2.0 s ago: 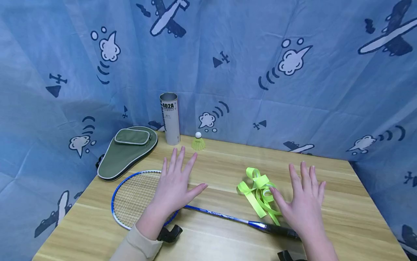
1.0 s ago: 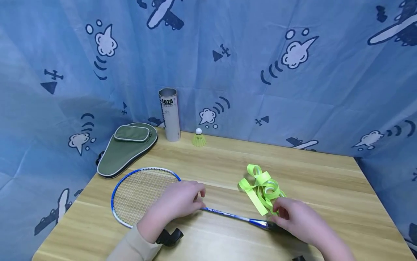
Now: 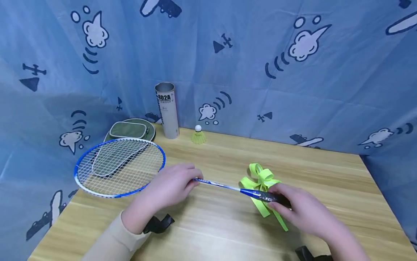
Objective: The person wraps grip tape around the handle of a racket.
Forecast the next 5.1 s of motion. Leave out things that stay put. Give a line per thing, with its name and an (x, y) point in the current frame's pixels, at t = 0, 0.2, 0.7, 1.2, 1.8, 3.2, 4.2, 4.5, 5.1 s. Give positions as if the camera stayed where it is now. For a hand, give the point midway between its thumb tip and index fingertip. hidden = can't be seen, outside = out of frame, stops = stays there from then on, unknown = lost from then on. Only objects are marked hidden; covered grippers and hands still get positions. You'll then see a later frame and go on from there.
blue and white badminton racket: (189, 178) (170, 169) (160, 158) (139, 151) (138, 152) (150, 161) (149, 169) stops
neon yellow-green grip tape: (261, 186) (261, 186) (261, 186) (261, 186) (269, 195) (250, 186) (244, 190) (245, 189) (244, 186)
left hand: (209, 184) (226, 181) (247, 181) (229, 160) (234, 165) (240, 165) stops
right hand: (274, 202) (265, 192) (251, 183) (260, 183) (245, 173) (259, 174) (247, 171) (247, 171) (250, 172)

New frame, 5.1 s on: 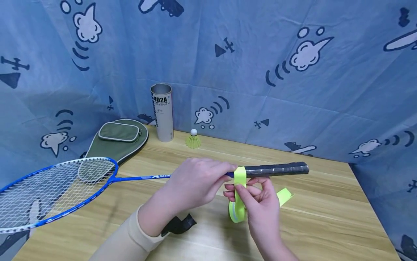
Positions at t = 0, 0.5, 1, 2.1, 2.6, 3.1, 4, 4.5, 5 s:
blue and white badminton racket: (146, 178) (151, 175) (150, 173) (148, 173) (146, 183) (148, 182) (149, 186) (150, 185) (158, 178)
neon yellow-green grip tape: (239, 196) (238, 199) (240, 200) (239, 201) (241, 201) (243, 201) (241, 200) (244, 201) (252, 196)
left hand: (240, 176) (241, 181) (241, 184) (244, 182) (244, 185) (246, 184) (244, 187) (242, 194) (255, 184)
right hand: (248, 182) (245, 181) (247, 185) (247, 189) (248, 193) (251, 193) (248, 192) (252, 192) (258, 183)

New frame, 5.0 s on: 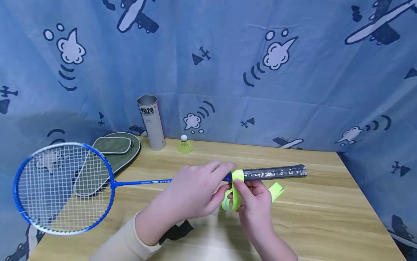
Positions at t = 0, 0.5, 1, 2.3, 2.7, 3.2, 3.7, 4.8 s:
blue and white badminton racket: (145, 183) (149, 179) (153, 177) (163, 169) (167, 168) (161, 170) (159, 168) (153, 168)
neon yellow-green grip tape: (235, 191) (238, 186) (239, 188) (251, 181) (256, 177) (252, 178) stops
left hand: (236, 179) (232, 175) (234, 179) (195, 165) (193, 165) (190, 170) (188, 169) (186, 169)
right hand: (241, 179) (242, 182) (243, 181) (256, 176) (257, 182) (256, 183) stops

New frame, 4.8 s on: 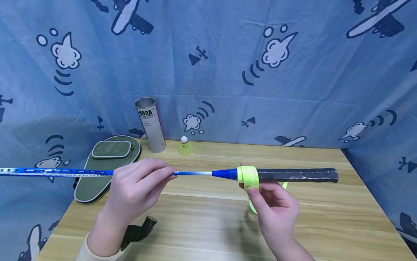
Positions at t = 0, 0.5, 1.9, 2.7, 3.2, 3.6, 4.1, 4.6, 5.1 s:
blue and white badminton racket: (150, 173) (147, 172) (151, 173) (142, 171) (140, 173) (139, 170) (139, 170) (142, 172) (138, 166)
neon yellow-green grip tape: (250, 180) (250, 177) (247, 179) (246, 177) (243, 179) (241, 177) (241, 178) stops
left hand: (183, 173) (180, 170) (180, 174) (178, 170) (176, 172) (175, 167) (176, 168) (175, 173) (172, 167)

